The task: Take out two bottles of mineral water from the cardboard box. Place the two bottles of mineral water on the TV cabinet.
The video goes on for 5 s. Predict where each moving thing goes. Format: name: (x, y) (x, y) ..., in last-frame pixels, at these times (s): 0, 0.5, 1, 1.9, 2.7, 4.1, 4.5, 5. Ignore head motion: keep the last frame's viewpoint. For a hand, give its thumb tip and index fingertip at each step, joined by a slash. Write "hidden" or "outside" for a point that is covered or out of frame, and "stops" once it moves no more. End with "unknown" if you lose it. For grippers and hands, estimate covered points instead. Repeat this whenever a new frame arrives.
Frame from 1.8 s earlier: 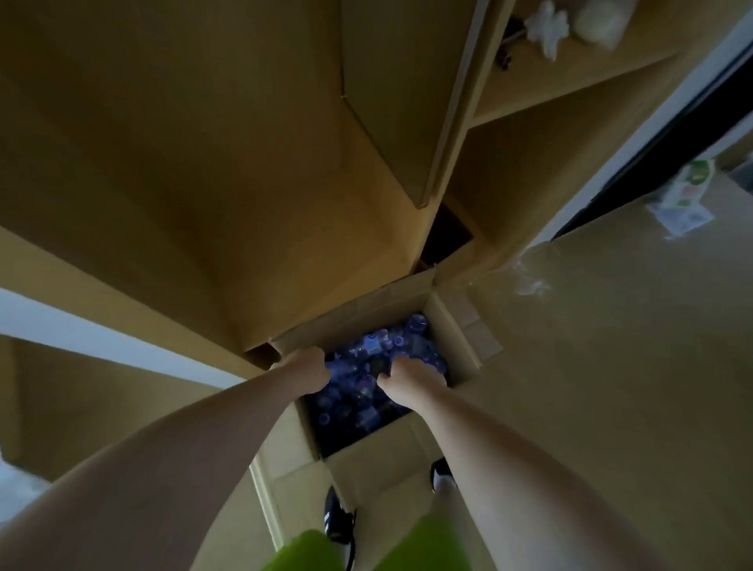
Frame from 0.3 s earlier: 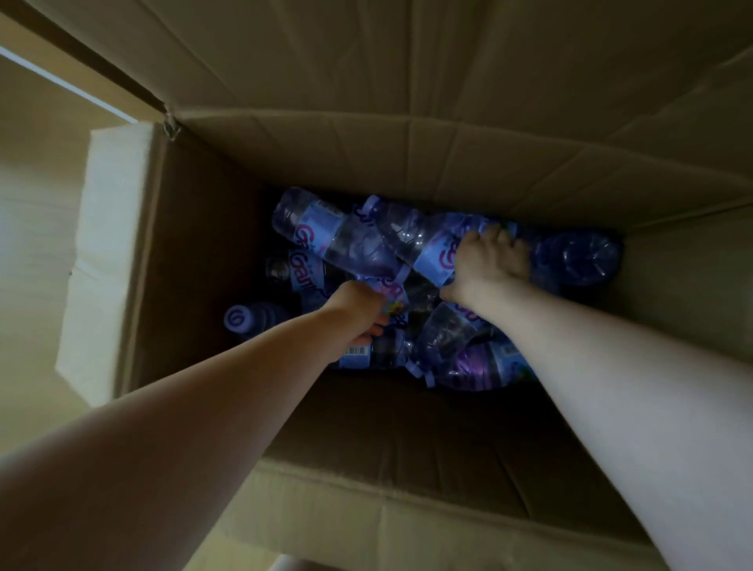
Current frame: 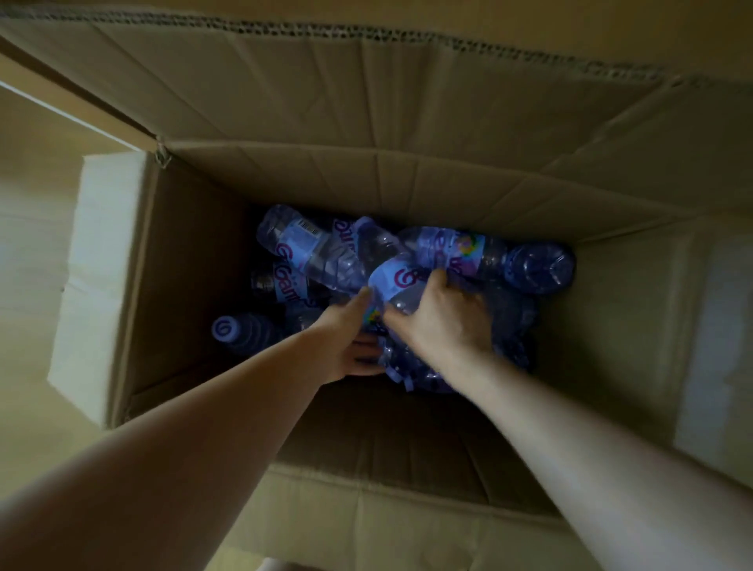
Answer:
clear water bottle with blue label: (400, 283) (356, 321) (366, 327) (343, 335) (349, 341) hidden hidden hidden
clear water bottle with blue label: hidden (498, 332) (497, 322) (456, 322) (442, 349) hidden hidden hidden
left hand: (376, 290)/(379, 314) (371, 310)/(373, 325) (392, 324)/(381, 328) (371, 329)/(347, 325) (374, 341)/(355, 335) unknown
right hand: (378, 303)/(431, 281) (364, 341)/(363, 342) (463, 355)/(466, 310) (443, 269)/(452, 270) (415, 345)/(454, 334) unknown

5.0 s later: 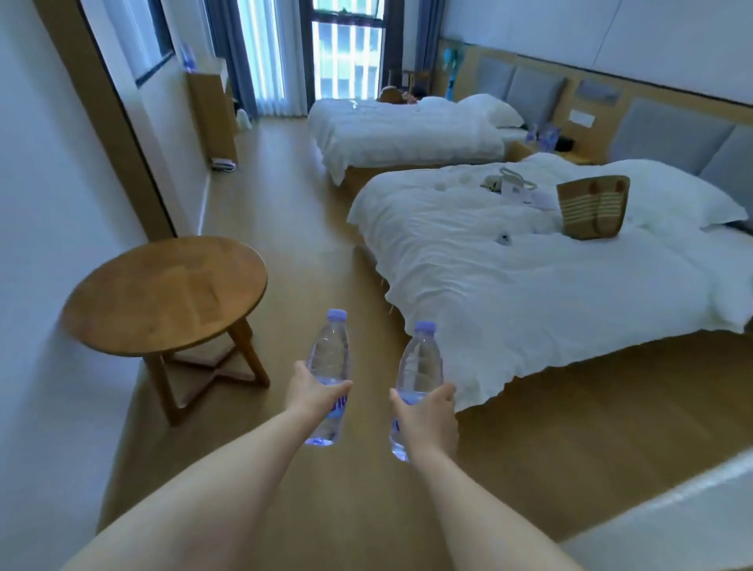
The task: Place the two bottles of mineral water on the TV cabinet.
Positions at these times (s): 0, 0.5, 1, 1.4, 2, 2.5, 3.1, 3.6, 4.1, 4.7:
clear water bottle with blue label: (328, 379) (291, 262) (286, 196) (270, 156) (255, 131) (228, 106) (227, 86) (236, 75) (233, 60) (235, 54)
clear water bottle with blue label: (418, 391) (353, 255) (328, 190) (303, 152) (284, 127) (254, 104) (245, 86) (251, 72) (246, 62) (243, 52)
left hand: (352, 380)/(318, 368) (310, 263)/(283, 262) (299, 196)/(276, 199) (281, 159)/(263, 160) (265, 132)/(250, 136) (236, 108)/(224, 112) (234, 88)/(223, 90) (243, 76)/(233, 80) (238, 62)/(231, 64) (239, 55)/(232, 57)
right hand: (395, 387)/(433, 389) (337, 258)/(366, 257) (315, 192)/(339, 191) (292, 154)/(313, 153) (274, 128)/(293, 128) (247, 104)/(263, 106) (241, 88)/(253, 88) (247, 74)/(256, 75) (242, 63)/(251, 64) (240, 53)/(246, 54)

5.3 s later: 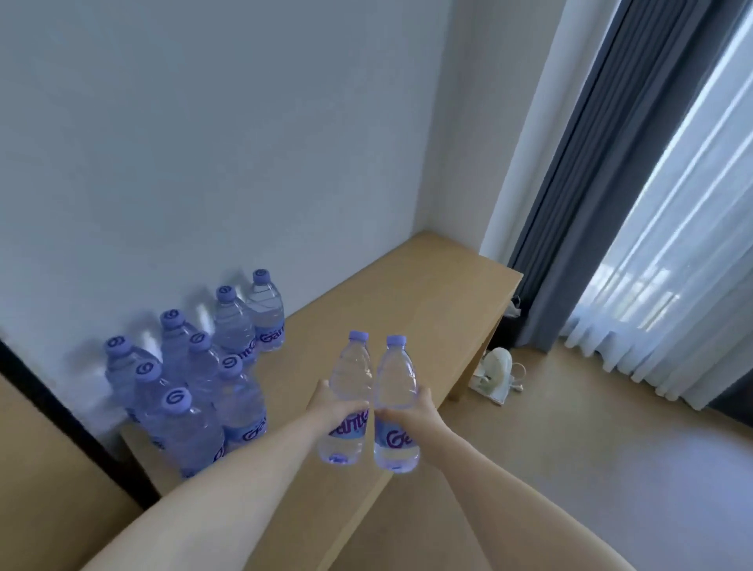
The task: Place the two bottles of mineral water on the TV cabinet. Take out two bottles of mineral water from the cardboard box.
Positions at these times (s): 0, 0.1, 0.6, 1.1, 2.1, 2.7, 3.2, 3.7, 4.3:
clear water bottle with blue label: (348, 400) (337, 385) (296, 348) (284, 345) (257, 349) (259, 348) (259, 348) hidden hidden
clear water bottle with blue label: (397, 405) (382, 382) (329, 328) (311, 326) (288, 326) (290, 328) (290, 328) hidden hidden
left hand: (370, 403)/(348, 392) (365, 387)/(343, 378) (318, 351)/(292, 343) (299, 349)/(281, 333) (274, 360)/(275, 359) (292, 430)/(296, 425) outside unknown
right hand: (370, 407)/(403, 391) (359, 385)/(385, 370) (320, 340)/(326, 326) (306, 340)/(307, 331) (289, 346)/(292, 336) (308, 393)/(307, 397) (264, 552)/(266, 551) outside unknown

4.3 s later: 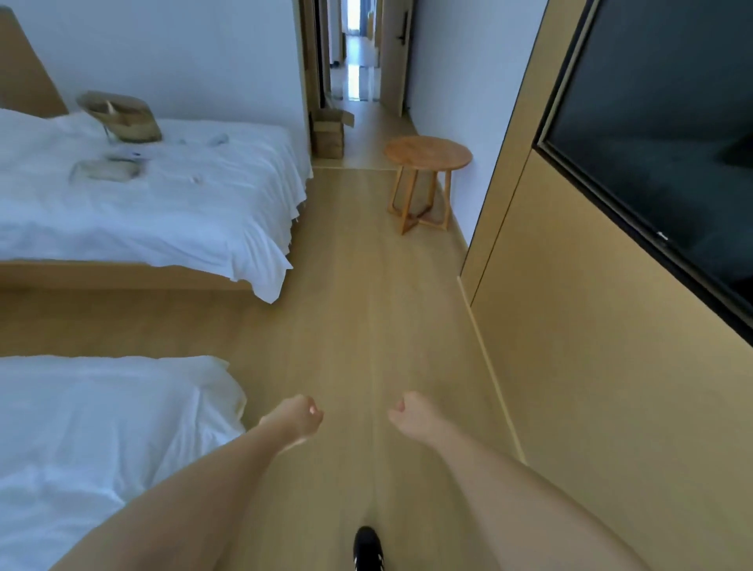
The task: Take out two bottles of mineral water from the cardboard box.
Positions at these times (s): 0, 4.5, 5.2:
left hand: (318, 411)/(314, 416) (333, 76)/(334, 75) (323, 84)/(324, 88)
right hand: (385, 413)/(395, 426) (348, 70)/(351, 73) (333, 84)/(335, 84)

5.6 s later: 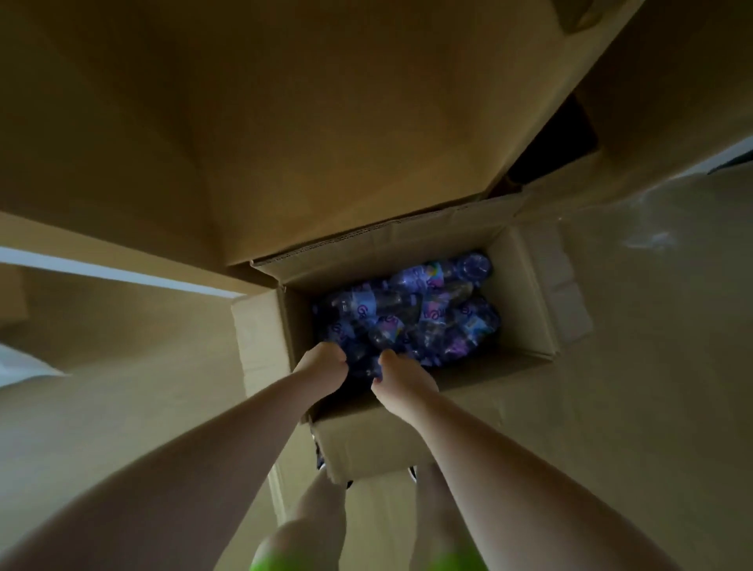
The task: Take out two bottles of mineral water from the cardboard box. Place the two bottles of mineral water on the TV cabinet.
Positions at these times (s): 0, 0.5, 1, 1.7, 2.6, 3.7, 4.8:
clear water bottle with colorful label: hidden (367, 358) (378, 358) (388, 337) (372, 348) (372, 343) (114, 460)
clear water bottle with blue and pink label: (434, 310) (434, 310) (434, 310) (434, 310) (434, 310) (428, 324) (185, 422)
left hand: (339, 363)/(344, 368) (336, 369)/(329, 356) (355, 357)/(348, 347) (373, 308)/(376, 315) (389, 337)/(377, 339) (387, 341)/(370, 331) (136, 446)/(106, 448)
right hand: (377, 376)/(383, 364) (376, 358)/(381, 356) (373, 372)/(375, 349) (381, 331)/(381, 338) (363, 356)/(363, 348) (425, 341)/(421, 317) (189, 423)/(228, 373)

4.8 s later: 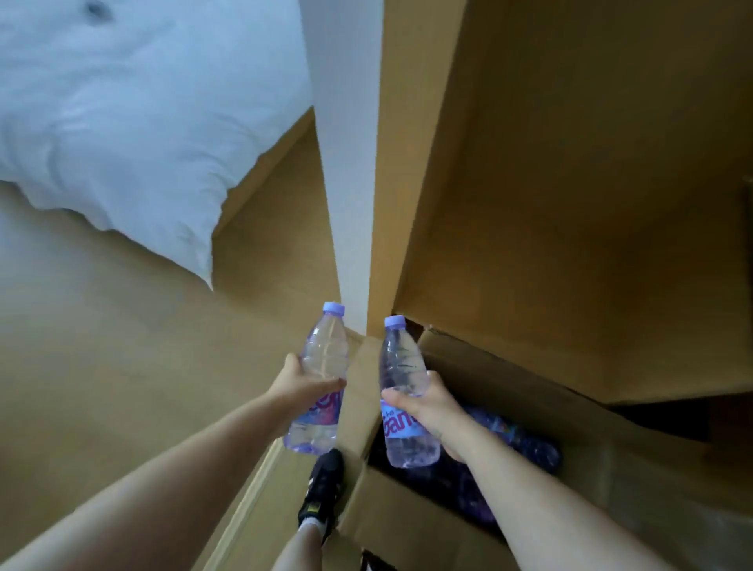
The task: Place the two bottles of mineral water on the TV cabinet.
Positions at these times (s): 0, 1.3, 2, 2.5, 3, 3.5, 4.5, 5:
clear water bottle with colorful label: (320, 379) outside outside outside outside outside outside outside
clear water bottle with blue and pink label: (406, 394) outside outside outside outside outside outside outside
left hand: (345, 383)/(315, 368) outside outside outside outside outside outside outside
right hand: (379, 395)/(404, 384) outside outside outside outside outside outside outside

